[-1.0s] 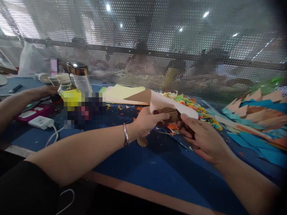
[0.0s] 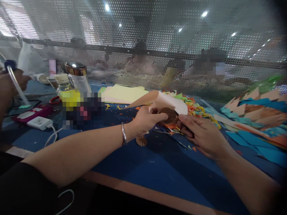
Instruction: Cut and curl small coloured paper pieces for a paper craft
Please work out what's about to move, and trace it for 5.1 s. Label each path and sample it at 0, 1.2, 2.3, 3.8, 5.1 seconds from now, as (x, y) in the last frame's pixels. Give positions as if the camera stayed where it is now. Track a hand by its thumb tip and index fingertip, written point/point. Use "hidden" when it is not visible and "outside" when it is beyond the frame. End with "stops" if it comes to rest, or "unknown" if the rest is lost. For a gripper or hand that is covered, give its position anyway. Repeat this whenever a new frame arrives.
pale pink paper sheet: (161, 100) (158, 96) (158, 96) (159, 92) (169, 98)
small dark thread snips: (183, 122) (180, 121) (177, 117) (184, 121) (182, 118)
left hand: (171, 117)/(168, 113) (170, 118)/(167, 116) (169, 122)/(165, 119) (177, 114)/(168, 112) (177, 117)/(173, 116)
right hand: (178, 115)/(179, 128) (178, 117)/(179, 129) (170, 122)/(170, 125) (180, 113)/(178, 128) (180, 115)/(181, 130)

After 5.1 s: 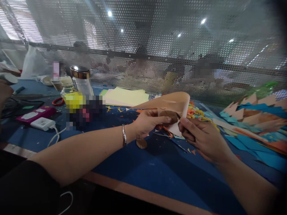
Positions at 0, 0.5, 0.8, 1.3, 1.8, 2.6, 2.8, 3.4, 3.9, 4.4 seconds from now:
pale pink paper sheet: (170, 102) (170, 104) (170, 104) (170, 104) (170, 103) (167, 106) stops
larger oval wooden template: (169, 116) (167, 116) (167, 116) (167, 118) (168, 120) (168, 121) stops
left hand: (177, 120)/(173, 119) (176, 120)/(173, 119) (176, 119)/(173, 116) (175, 123)/(173, 120) (176, 124)/(173, 122) (174, 127)/(170, 126) (174, 128)/(170, 127) (176, 127)/(173, 126) (176, 130)/(173, 128) (178, 129)/(173, 125)
right hand: (179, 118)/(181, 133) (180, 119)/(181, 133) (179, 120)/(182, 134) (179, 121)/(180, 134) (178, 122)/(180, 134) (175, 127)/(175, 132) (176, 127)/(176, 133) (176, 127)/(178, 135) (175, 126)/(187, 138) (178, 124)/(181, 134)

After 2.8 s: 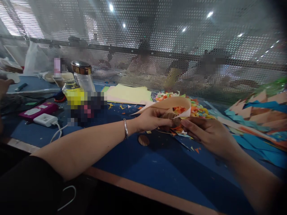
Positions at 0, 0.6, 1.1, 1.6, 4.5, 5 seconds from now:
pale pink paper sheet: (170, 103) (170, 103) (168, 104) (171, 103) (178, 100) (173, 100)
larger oval wooden template: (171, 119) (172, 120) (172, 121) (172, 119) (171, 112) (148, 98)
small dark thread snips: (183, 119) (184, 118) (184, 119) (185, 118) (187, 116) (197, 122)
left hand: (177, 126)/(173, 124) (179, 125)/(176, 123) (180, 127)/(176, 126) (181, 126)/(176, 122) (178, 120)/(171, 120) (148, 101)/(146, 104)
right hand: (179, 124)/(179, 131) (179, 124)/(180, 132) (179, 124)/(190, 136) (182, 121)/(184, 132) (183, 115)/(182, 121) (191, 108)/(189, 107)

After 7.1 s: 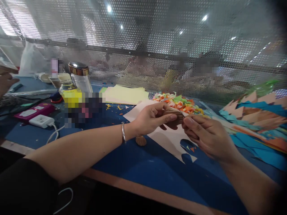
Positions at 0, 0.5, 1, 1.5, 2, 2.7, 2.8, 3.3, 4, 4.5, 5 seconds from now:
larger oval wooden template: (174, 116) (173, 116) (170, 116) (169, 117) (170, 119) (169, 121) (169, 121) (168, 121) (166, 122) (165, 123) (153, 138)
small dark thread snips: (185, 118) (185, 119) (183, 118) (182, 119) (181, 120) (180, 121) (180, 121) (180, 121) (177, 123) (178, 122) (181, 116)
pink oval paper cutout: (173, 110) (174, 111) hidden hidden hidden hidden hidden hidden hidden hidden (156, 147)
left hand: (182, 116)/(170, 116) (181, 117)/(173, 117) (181, 118)/(175, 118) (180, 120)/(174, 120) (180, 123)/(175, 123) (179, 126)/(176, 125) (180, 126)/(176, 125) (178, 127)/(174, 125) (172, 129)/(171, 129) (172, 130)/(168, 128) (159, 125)/(154, 128)
right hand: (184, 119)/(183, 130) (184, 119)/(185, 131) (182, 120)/(185, 132) (181, 122)/(185, 133) (180, 123)/(184, 134) (178, 124)/(185, 136) (178, 124)/(185, 135) (177, 124)/(184, 136) (175, 124)/(183, 137) (176, 123)/(183, 136) (177, 118)/(181, 126)

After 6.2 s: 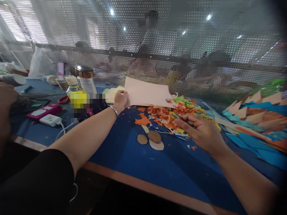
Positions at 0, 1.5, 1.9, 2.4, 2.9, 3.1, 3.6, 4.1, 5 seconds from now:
smaller round wooden template: (142, 139) (142, 139) (142, 139) (142, 139) (142, 139) (142, 139) (142, 139) (148, 134) (163, 122)
small dark thread snips: (181, 119) (180, 121) (191, 115) (187, 115) (186, 115) (180, 115) (154, 139) (158, 134) (175, 120)
pale yellow paper sheet: (115, 93) (124, 93) (158, 101) (163, 111) (161, 109) (156, 107) (157, 98) (166, 101) (168, 101)
right hand: (174, 121)/(178, 127) (172, 123)/(178, 128) (182, 114)/(183, 122) (179, 114)/(188, 123) (175, 117)/(181, 124) (170, 120)/(179, 127) (146, 141)/(146, 138) (149, 135)/(152, 137) (164, 120)/(167, 124)

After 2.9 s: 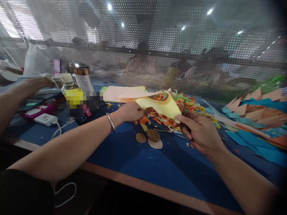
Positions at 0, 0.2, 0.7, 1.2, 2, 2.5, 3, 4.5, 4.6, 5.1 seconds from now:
smaller round wooden template: (141, 138) (141, 138) (140, 137) (147, 133) (161, 120) (160, 119) (160, 119) (160, 116) stops
small dark thread snips: (185, 112) (179, 112) (153, 137) (156, 132) (173, 118) (173, 118) (173, 118) (173, 114) (173, 114) (177, 115)
pale yellow paper sheet: (159, 106) (154, 105) (155, 95) (165, 98) (166, 98) (163, 99) (162, 98) (156, 96) (156, 96) (151, 97)
left hand: (151, 113)/(146, 117) (171, 115)/(171, 115) (150, 98)/(154, 98) (153, 99)/(156, 103) (154, 104)/(163, 107) (162, 118)/(163, 113) (160, 123)/(160, 114) (165, 115)/(161, 108) (165, 115)/(161, 110) (161, 113)/(157, 110)
right hand: (174, 115)/(180, 122) (169, 117)/(178, 125) (144, 139)/(145, 137) (148, 133)/(150, 136) (163, 118)/(165, 122) (162, 119)/(165, 123) (162, 118)/(167, 122) (163, 116)/(172, 125) (163, 116)/(173, 125) (163, 116)/(170, 120)

